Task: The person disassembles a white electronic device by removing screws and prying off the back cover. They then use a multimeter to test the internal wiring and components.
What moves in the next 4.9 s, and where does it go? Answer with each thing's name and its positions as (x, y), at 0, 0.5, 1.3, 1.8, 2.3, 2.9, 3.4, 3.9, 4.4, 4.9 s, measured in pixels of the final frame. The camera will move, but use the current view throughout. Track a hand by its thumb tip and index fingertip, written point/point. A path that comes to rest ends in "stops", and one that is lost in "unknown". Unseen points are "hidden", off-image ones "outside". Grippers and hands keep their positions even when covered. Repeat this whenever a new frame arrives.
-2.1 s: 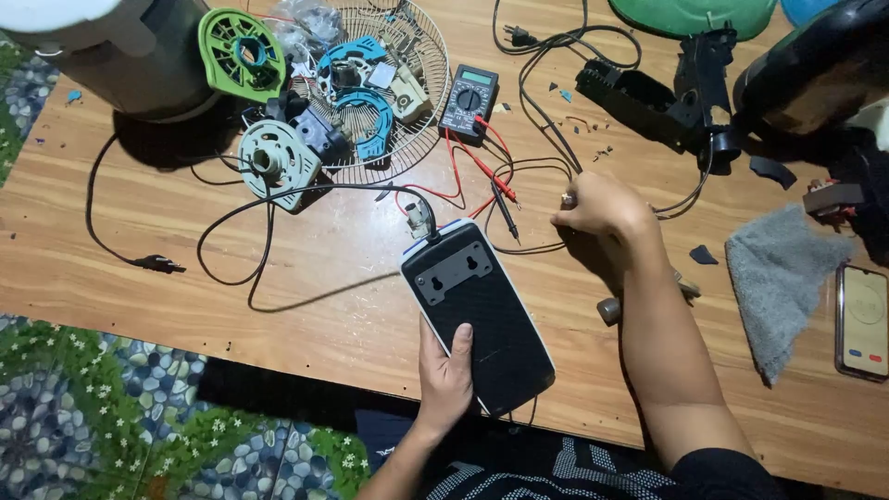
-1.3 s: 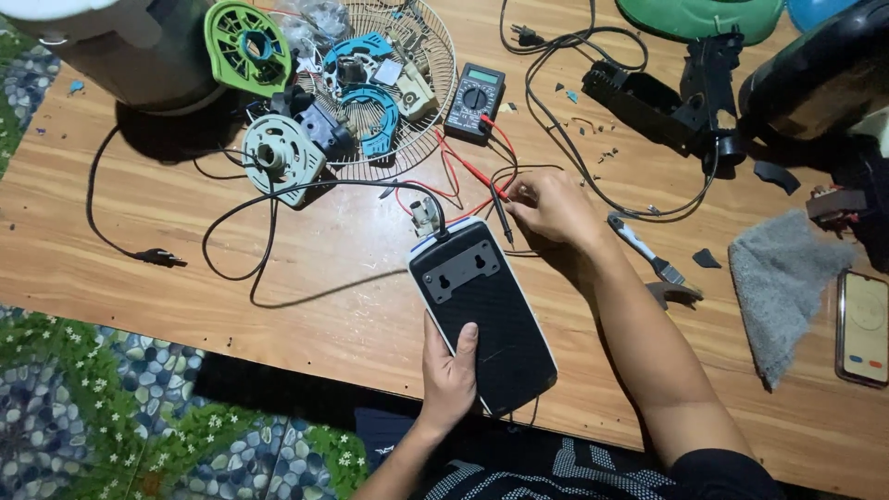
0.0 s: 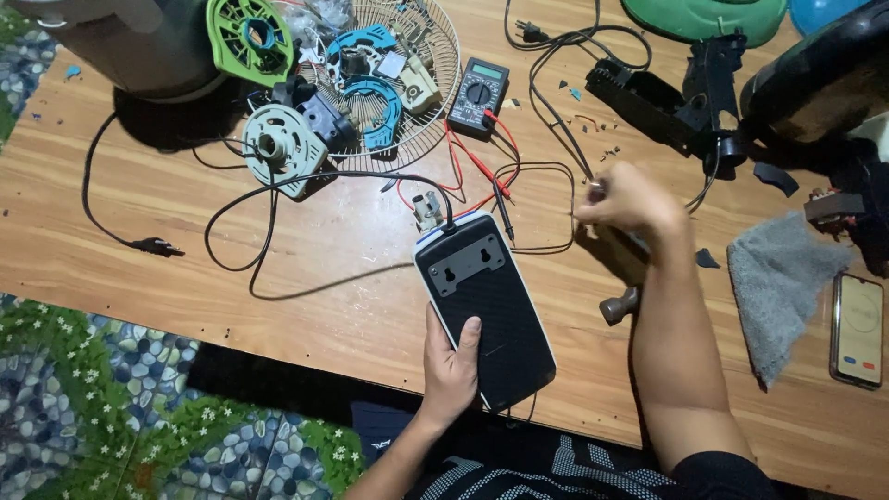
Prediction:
clear-handled screwdriver: (596, 189) (619, 178) (525, 295) (494, 291) (497, 290) (497, 290) (501, 282) (498, 283) (499, 288) (484, 287)
left hand: (474, 322)/(466, 296) (477, 320)/(470, 297) (497, 315)/(471, 289) (491, 302)/(476, 310) (474, 298)/(476, 300) (473, 301)/(478, 295) stops
right hand: (586, 220)/(590, 213) (610, 193)/(610, 191) (517, 304)/(526, 296) (487, 298)/(492, 290) (492, 297)/(497, 289) (491, 292)/(494, 286) (495, 280)/(505, 275) (491, 278)/(503, 275) (489, 282)/(504, 276) (492, 301)/(494, 286)

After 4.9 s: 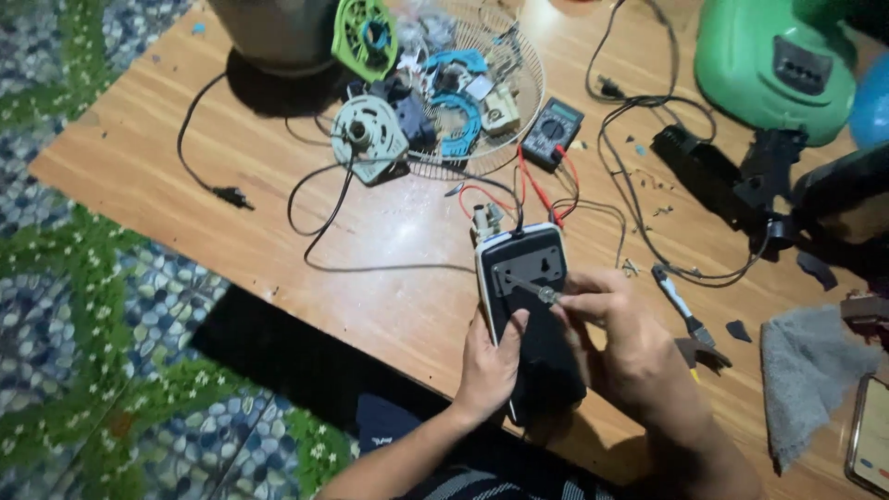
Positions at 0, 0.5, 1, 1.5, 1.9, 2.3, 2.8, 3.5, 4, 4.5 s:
clear-handled screwdriver: (558, 299) (532, 291) (539, 289) (540, 288) (541, 287) (542, 286) (546, 286) hidden hidden hidden
gray metal keyhole mounting plate: (526, 271) (535, 267) (536, 263) (529, 265) (527, 263) (526, 265) (529, 266) (509, 266) hidden hidden
left hand: (523, 317)/(522, 308) (533, 313)/(535, 298) (530, 311)/(533, 310) (529, 313)/(528, 299) (531, 312)/(531, 303) (534, 313)/(532, 303) (534, 314)/(531, 303) (531, 316)/(529, 291) stops
right hand: (561, 314)/(571, 298) (551, 325)/(545, 296) (593, 329)/(580, 360) (584, 314)/(600, 337) (607, 287)/(607, 321) (642, 254)/(611, 301) (645, 258)/(602, 295) (555, 299)/(583, 318) (551, 300)/(580, 314) (550, 287)/(564, 308)

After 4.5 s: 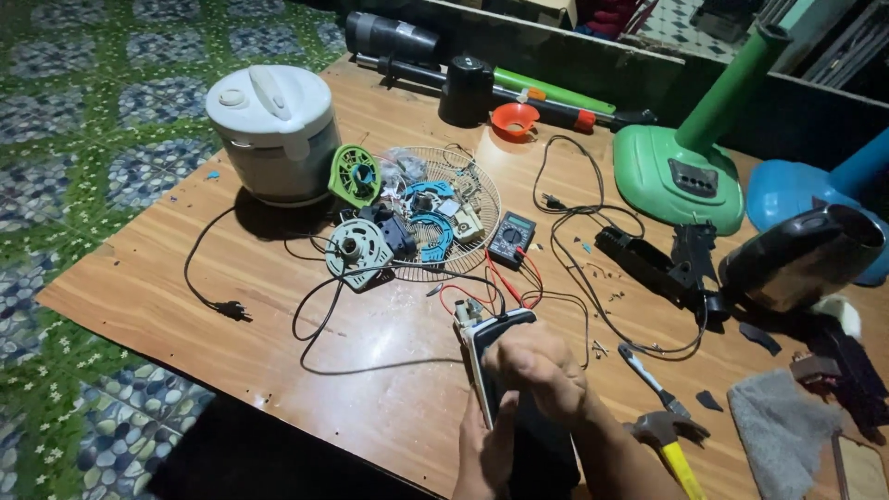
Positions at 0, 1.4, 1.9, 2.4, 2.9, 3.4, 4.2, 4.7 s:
clear-handled screwdriver: hidden hidden hidden (545, 345) (551, 356) (547, 364) (540, 375) (540, 374)
gray metal keyhole mounting plate: hidden hidden hidden (495, 364) (496, 362) (494, 364) (517, 355) (516, 355)
right hand: (519, 365)/(533, 384) (532, 360)/(550, 381) (543, 352)/(537, 375) (557, 324)/(537, 356) (561, 347)/(543, 368) (554, 349)/(549, 381) (535, 385)/(542, 370) (526, 377)/(542, 363)

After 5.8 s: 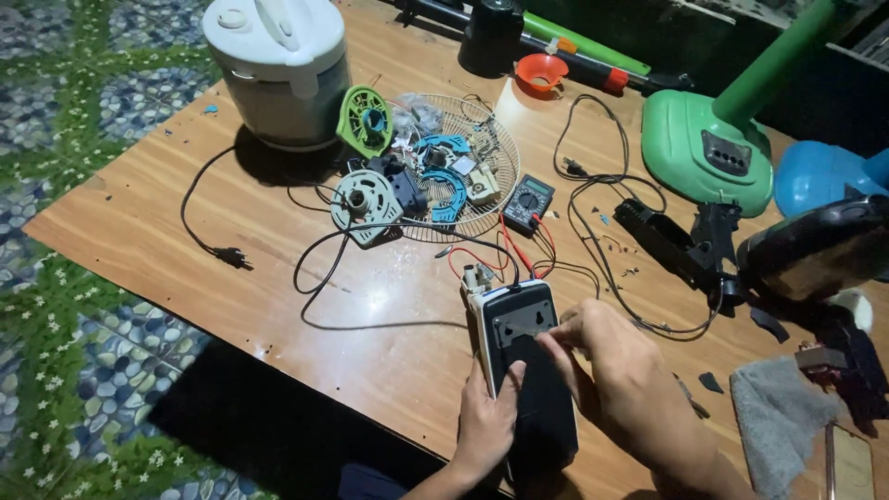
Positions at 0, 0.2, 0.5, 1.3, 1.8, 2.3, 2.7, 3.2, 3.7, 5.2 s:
clear-handled screwdriver: (550, 337) (546, 339) (553, 329) (533, 337) (529, 336) (539, 332) (548, 332) (536, 333) (527, 333) (521, 339)
right hand: (547, 342)/(562, 340) (546, 352)/(551, 344) (539, 341)/(568, 334) (547, 358)/(549, 346) (549, 361)/(546, 350) (539, 347)/(561, 343) (534, 358)/(544, 321) (545, 356)/(546, 330) (535, 351)/(536, 333) (584, 321)/(565, 350)

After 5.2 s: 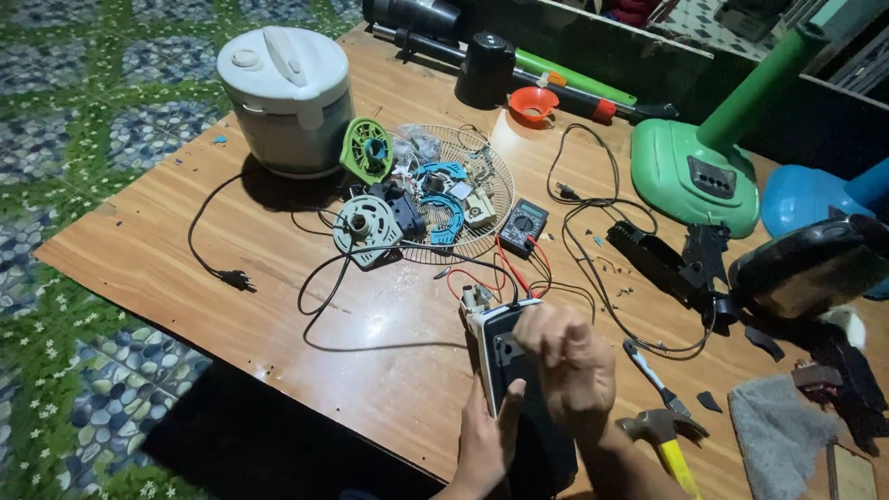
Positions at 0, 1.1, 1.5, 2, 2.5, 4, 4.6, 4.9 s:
clear-handled screwdriver: (515, 353) (514, 357) (523, 356) (528, 357) (528, 360) (540, 350) (531, 358) (532, 355)
right hand: (575, 334)/(558, 362) (598, 355)/(576, 382) (606, 321)/(587, 334) (616, 331)/(587, 344) (614, 359)/(586, 352) (554, 364)/(565, 348) (548, 385)/(554, 373) (545, 380)/(549, 362)

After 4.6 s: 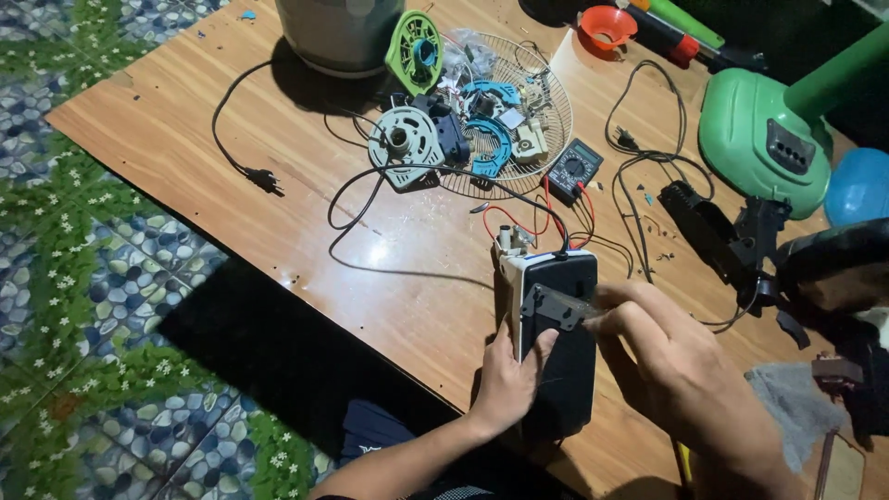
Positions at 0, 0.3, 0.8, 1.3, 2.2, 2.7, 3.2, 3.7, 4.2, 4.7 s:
right hand: (598, 343)/(610, 332) (596, 337)/(606, 319) (591, 322)/(608, 316) (594, 329)/(605, 312) (606, 328)/(603, 313) (596, 327)/(603, 314) (601, 334)/(606, 313) (596, 331)/(609, 318) (600, 334)/(605, 316) (599, 324)/(601, 307)

